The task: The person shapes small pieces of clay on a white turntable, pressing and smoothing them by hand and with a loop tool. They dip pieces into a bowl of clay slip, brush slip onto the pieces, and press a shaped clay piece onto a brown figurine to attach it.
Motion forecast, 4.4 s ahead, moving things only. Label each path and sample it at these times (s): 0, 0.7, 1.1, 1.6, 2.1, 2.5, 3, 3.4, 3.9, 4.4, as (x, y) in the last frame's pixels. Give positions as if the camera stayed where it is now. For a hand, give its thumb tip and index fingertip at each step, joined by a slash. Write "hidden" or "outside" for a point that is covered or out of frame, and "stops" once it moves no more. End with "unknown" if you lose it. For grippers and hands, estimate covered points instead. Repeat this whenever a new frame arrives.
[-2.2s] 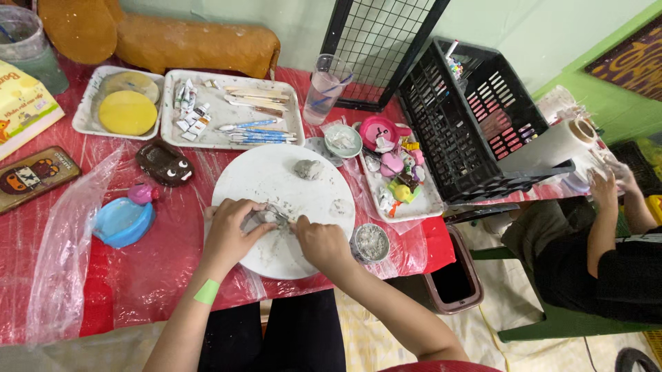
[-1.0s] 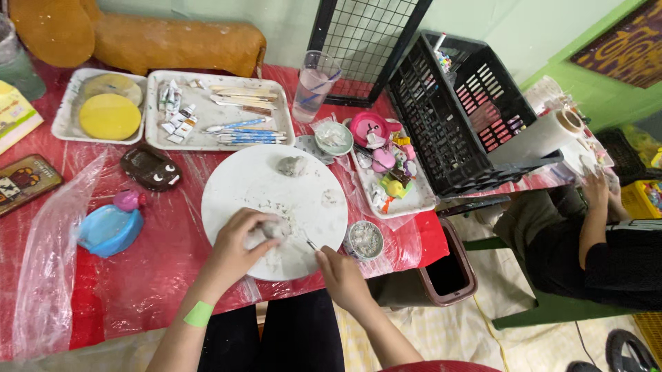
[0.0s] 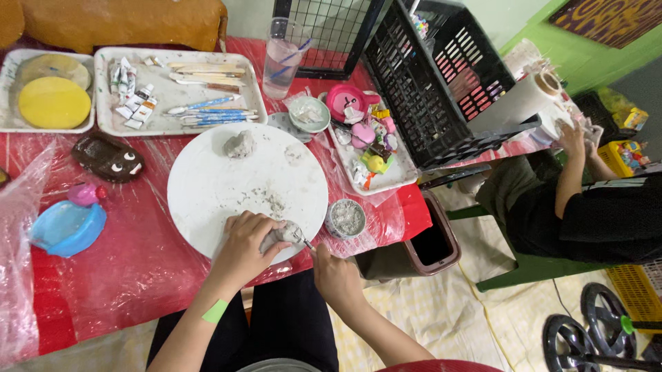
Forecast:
wooden-handled loop tool: (310, 247) (309, 244) (298, 235) (310, 244) (306, 240) (322, 234) (303, 240) (309, 245) (311, 243) (310, 260)
oval gray clay piece: (281, 236) (271, 227) (267, 228) (275, 227) (273, 230) (271, 228) (269, 228) (270, 228) (274, 231) (279, 240)
left hand: (289, 246)/(279, 229) (280, 237)/(265, 222) (278, 239)/(266, 223) (280, 238)/(269, 222) (279, 241)/(269, 225) (281, 239)/(267, 221) (279, 237)/(266, 224) (279, 239)/(264, 223) (278, 241)/(277, 217) (281, 253)/(286, 227)
right hand: (312, 255)/(322, 257) (310, 249)/(322, 253) (299, 240)/(310, 243) (312, 253)/(324, 255) (307, 249)/(320, 251) (320, 239)/(328, 242) (304, 244)/(315, 249) (314, 249)/(323, 254) (312, 246)/(315, 241) (309, 267)/(314, 267)

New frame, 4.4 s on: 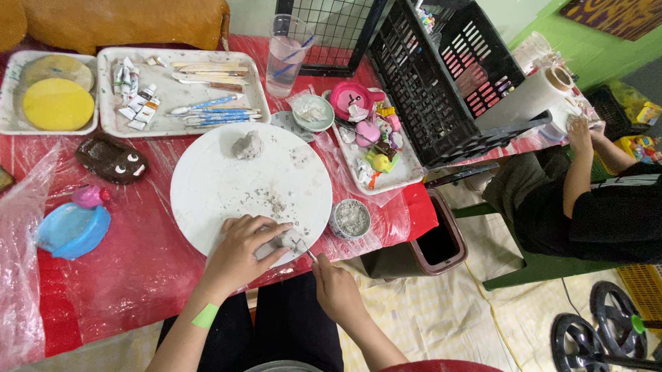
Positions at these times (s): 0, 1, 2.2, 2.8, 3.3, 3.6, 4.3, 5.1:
wooden-handled loop tool: (314, 259) (307, 243) (308, 240) (309, 234) (313, 247) (309, 232) (321, 241) (322, 198)
oval gray clay piece: (283, 240) (271, 231) (278, 234) (279, 231) (279, 230) (277, 231) (271, 226) (215, 180)
left hand: (286, 253)/(290, 227) (279, 245)/(279, 215) (289, 242)/(288, 216) (287, 241)/(285, 216) (287, 241)/(286, 216) (285, 242)/(284, 217) (280, 238)/(278, 213) (275, 215)/(262, 180)
right hand: (313, 267)/(319, 267) (308, 248)/(313, 255) (308, 245)/(315, 254) (312, 237)/(317, 249) (310, 251)/(316, 262) (308, 236)/(316, 250) (320, 242)/(324, 253) (322, 201)/(322, 190)

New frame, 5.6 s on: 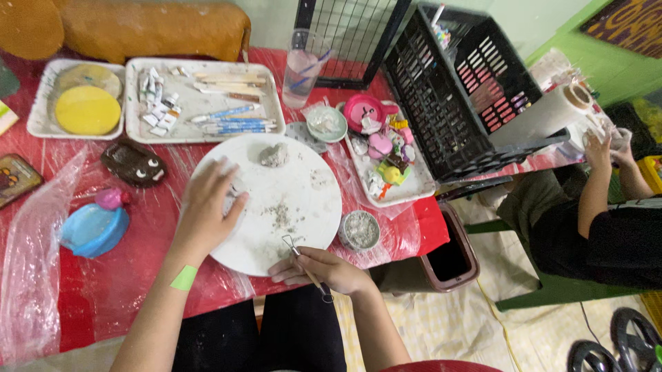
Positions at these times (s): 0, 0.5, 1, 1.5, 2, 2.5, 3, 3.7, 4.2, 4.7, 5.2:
wooden-handled loop tool: (308, 270) (331, 262) (326, 241) (285, 252) (283, 248) (297, 247) (388, 245) (386, 255) (385, 232) (382, 239) (386, 240)
oval gray clay piece: (224, 192) (240, 217) (268, 230) (257, 232) (263, 220) (250, 219) (247, 229) (227, 225) stops
left hand: (244, 197)/(239, 171) (255, 225)/(242, 194) (275, 243)/(267, 214) (243, 223)/(266, 217) (252, 209)/(268, 204) (258, 219)/(257, 206) (256, 232)/(258, 210) (354, 258)/(353, 202) (348, 256)/(342, 207) stops
right hand: (305, 253)/(285, 257) (324, 233)/(304, 251) (334, 224)/(325, 235) (284, 256)/(280, 266) (285, 256)/(285, 239) (297, 253)/(290, 239) (393, 251)/(393, 245) (392, 267)/(394, 255) (401, 235)/(399, 231) (393, 242)/(390, 239) (400, 244)/(393, 241)

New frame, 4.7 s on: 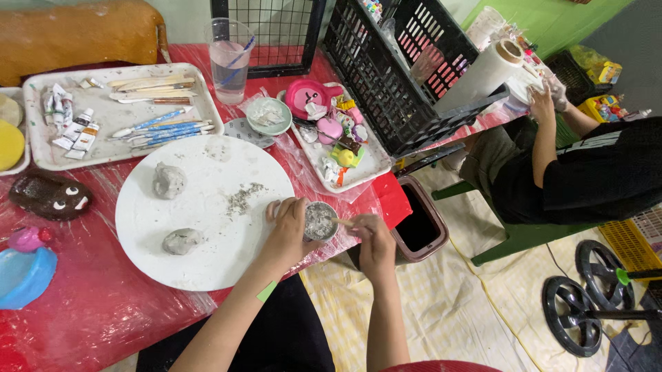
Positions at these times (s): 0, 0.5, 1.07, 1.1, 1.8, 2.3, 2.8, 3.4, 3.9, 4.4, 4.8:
wooden-handled loop tool: (350, 224) (353, 225) (350, 229) (350, 229) (338, 226) (335, 236) (356, 228) (358, 233) stops
oval gray clay piece: (182, 242) (182, 242) (182, 242) (182, 242) (182, 242) (182, 242) (182, 242) (174, 231) (295, 228) hidden hidden
left hand: (321, 246)/(306, 200) (321, 244)/(306, 199) (321, 245)/(308, 201) (321, 245)/(308, 201) (322, 243)/(307, 201) (328, 247)/(309, 203) (323, 244)/(310, 200) (180, 244)/(167, 213) (299, 241)/(298, 221) (311, 234)/(313, 227) (303, 230)/(306, 233)
right hand: (361, 225)/(357, 223) (368, 226)/(361, 224) (372, 215)/(362, 222) (374, 215)/(363, 222) (355, 223)/(347, 226) (340, 245)/(336, 242) (389, 234)/(390, 232) (391, 237)/(390, 235) (390, 239)/(389, 236) (383, 240)/(381, 238) (389, 240)/(387, 238)

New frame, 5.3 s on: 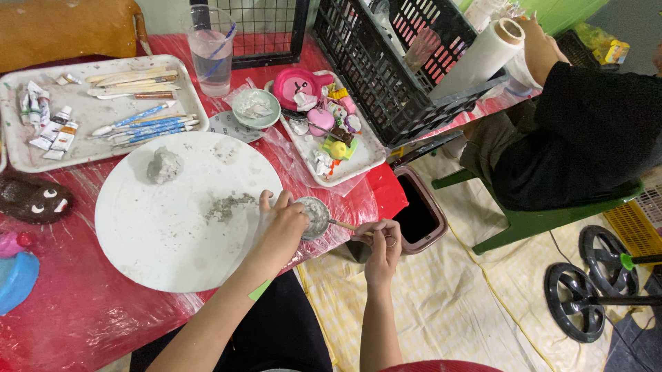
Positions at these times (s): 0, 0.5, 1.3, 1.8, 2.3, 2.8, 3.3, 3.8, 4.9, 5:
wooden-handled loop tool: (349, 227) (349, 226) (345, 222) (342, 226) (338, 219) (342, 218) (341, 210) (351, 210) (341, 216) (336, 222)
left hand: (298, 224)/(301, 230) (300, 219)/(302, 226) (300, 244)/(292, 203) (301, 240)/(291, 203) (301, 237)/(289, 209) (302, 236)/(290, 207) (298, 241)/(291, 215) (297, 236)/(291, 208) stops
right hand: (380, 229)/(376, 227) (380, 224)/(376, 222) (376, 215)/(373, 213) (373, 223)/(372, 220) (355, 208)/(351, 207) (367, 207)/(362, 204) (351, 202)/(347, 199) (367, 216)/(363, 208) (345, 220)/(345, 218) (335, 227)/(334, 219)

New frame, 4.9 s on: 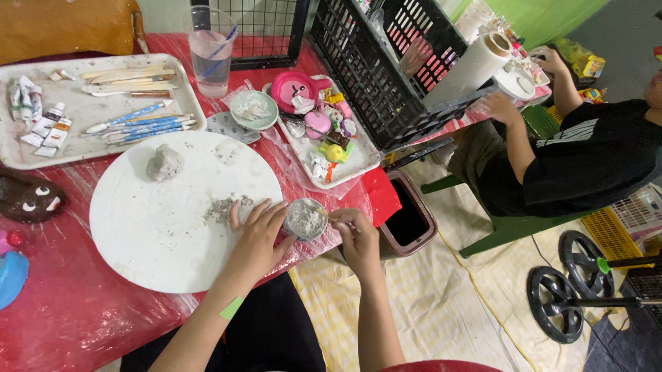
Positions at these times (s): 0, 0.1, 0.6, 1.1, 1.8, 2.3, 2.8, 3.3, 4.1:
wooden-handled loop tool: (335, 218) (330, 224) (336, 226) (343, 228) (340, 227) (323, 222) (208, 230) (200, 231) (199, 227)
oval gray clay piece: hidden hidden hidden hidden hidden hidden (196, 255) (188, 253) (181, 254)
pile of gray clay crumbs: (219, 210) (219, 210) (219, 210) (219, 210) (219, 210) (219, 210) (219, 210) (218, 200) (292, 200)
left hand: (294, 237)/(286, 211) (293, 236)/(286, 210) (292, 232)/(282, 201) (265, 229)/(216, 198) (197, 232)/(182, 211) (231, 259)/(228, 245) (217, 240)/(225, 239) (212, 241)/(212, 249) (210, 246)/(204, 248)
right hand: (339, 222)/(339, 221) (329, 230)/(328, 222) (357, 236)/(357, 234) (372, 238)/(369, 236) (370, 235)/(356, 234) (355, 235)/(343, 226) (249, 262)/(251, 235) (238, 205)/(233, 188) (298, 192)/(298, 186)

